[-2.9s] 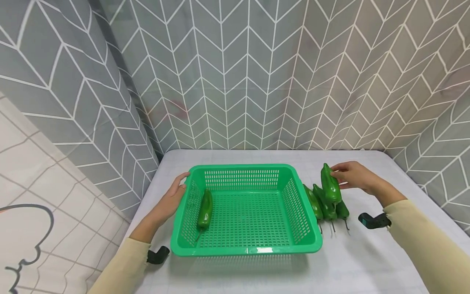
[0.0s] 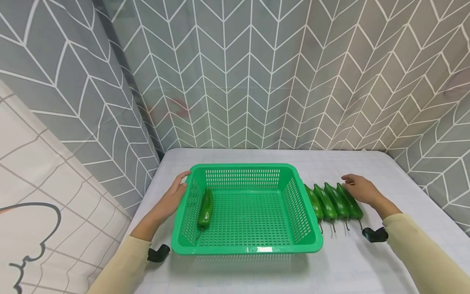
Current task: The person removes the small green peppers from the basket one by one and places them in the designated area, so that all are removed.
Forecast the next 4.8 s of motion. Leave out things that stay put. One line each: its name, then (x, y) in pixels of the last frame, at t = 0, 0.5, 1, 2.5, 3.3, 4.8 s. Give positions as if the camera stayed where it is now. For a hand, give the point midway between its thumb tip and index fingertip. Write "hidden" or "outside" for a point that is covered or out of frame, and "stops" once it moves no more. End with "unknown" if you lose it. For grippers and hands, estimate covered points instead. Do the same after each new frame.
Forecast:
right hand: (344, 183) (332, 176) (322, 172) (281, 163) (261, 162) (221, 180)

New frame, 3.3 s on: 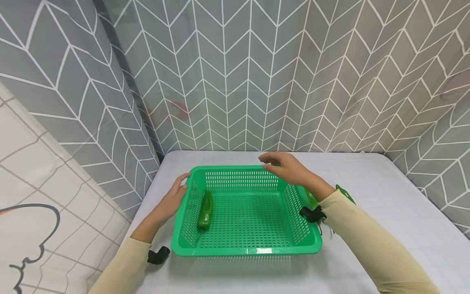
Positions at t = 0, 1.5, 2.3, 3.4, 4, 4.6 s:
right hand: (261, 164) (220, 181) (211, 199) (205, 207) (207, 204) (209, 201)

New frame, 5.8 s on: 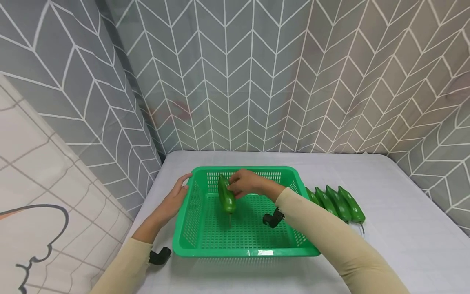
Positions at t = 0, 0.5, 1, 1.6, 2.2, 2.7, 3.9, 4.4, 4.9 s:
small green pepper: (226, 195) (232, 193) (239, 190) (248, 187) (260, 186) (272, 183) (294, 183) (302, 184) (310, 184)
right hand: (225, 188) (230, 187) (238, 182) (248, 180) (261, 177) (274, 174) (296, 175) (304, 175) (312, 176)

